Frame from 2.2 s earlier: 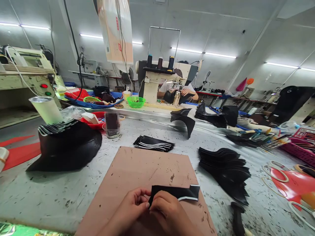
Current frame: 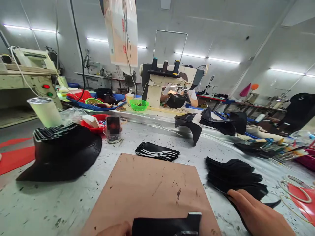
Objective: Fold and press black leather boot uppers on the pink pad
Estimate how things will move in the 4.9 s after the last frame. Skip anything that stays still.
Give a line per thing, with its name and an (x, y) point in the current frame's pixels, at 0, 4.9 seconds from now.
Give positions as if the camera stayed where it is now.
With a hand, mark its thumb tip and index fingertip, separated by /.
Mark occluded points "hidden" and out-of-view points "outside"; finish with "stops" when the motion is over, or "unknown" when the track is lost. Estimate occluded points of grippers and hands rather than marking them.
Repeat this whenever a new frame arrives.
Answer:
curved black leather panel: (241, 197) (168, 190)

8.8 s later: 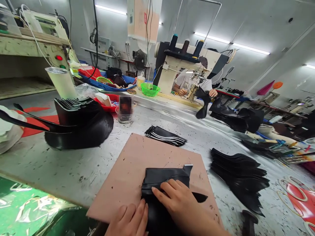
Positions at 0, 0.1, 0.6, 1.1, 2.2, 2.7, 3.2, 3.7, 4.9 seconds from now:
black leather strip with white edge: (167, 174) (166, 175) (165, 175) (166, 174) (168, 173) (169, 174) (171, 174) (168, 173) (187, 107)
curved black leather panel: (162, 187) (162, 188) (160, 188) (166, 190) (174, 191) (175, 191) (176, 192) (174, 190) (190, 126)
large black leather boot vamp: (160, 216) (160, 218) (159, 219) (169, 214) (181, 226) (187, 231) (191, 232) (193, 232) (196, 148)
right hand: (163, 199)/(153, 190) (162, 199)/(152, 190) (160, 201)/(152, 194) (188, 190)/(186, 176) (194, 197)/(180, 179) (193, 199)/(181, 181) (194, 197)/(190, 186) (199, 202)/(195, 196) (203, 115)/(194, 112)

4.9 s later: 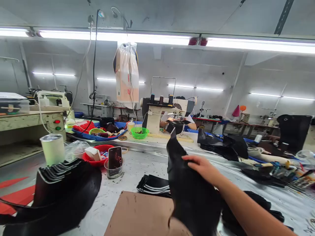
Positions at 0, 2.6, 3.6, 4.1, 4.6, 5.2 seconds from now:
black leather strip with white edge: (175, 154) (180, 149) stops
large black leather boot vamp: (196, 203) (184, 159) stops
black leather strip with white edge: hidden (173, 210) (173, 210) (173, 210) (173, 210) (166, 210)
right hand: (191, 160)/(183, 157) outside unknown

